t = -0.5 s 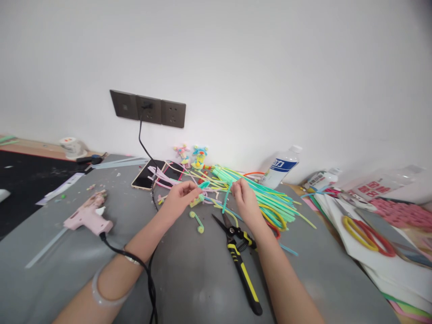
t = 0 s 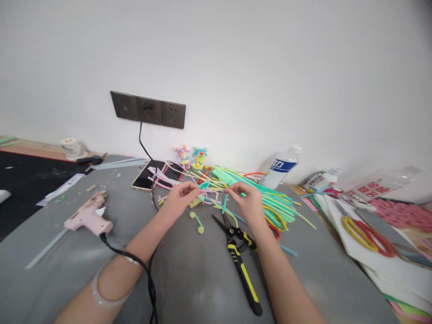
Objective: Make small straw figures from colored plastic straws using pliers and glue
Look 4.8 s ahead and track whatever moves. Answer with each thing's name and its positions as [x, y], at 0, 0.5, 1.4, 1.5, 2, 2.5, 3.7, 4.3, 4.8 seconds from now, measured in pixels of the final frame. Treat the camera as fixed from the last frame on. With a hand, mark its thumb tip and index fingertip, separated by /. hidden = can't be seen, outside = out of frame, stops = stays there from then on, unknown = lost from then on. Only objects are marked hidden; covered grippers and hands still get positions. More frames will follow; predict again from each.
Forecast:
small folded teal straw piece: [204, 186] [204, 187] [209, 196] stops
left hand: [204, 190]/[197, 197] [204, 190]/[198, 197] [208, 197]/[201, 205] [208, 197]/[201, 205] [209, 199]/[203, 207] [210, 199]/[206, 208] [212, 204]/[203, 211] stops
right hand: [226, 187]/[228, 194] [230, 185]/[232, 200] [214, 197]/[211, 194] [214, 197]/[211, 195] stops

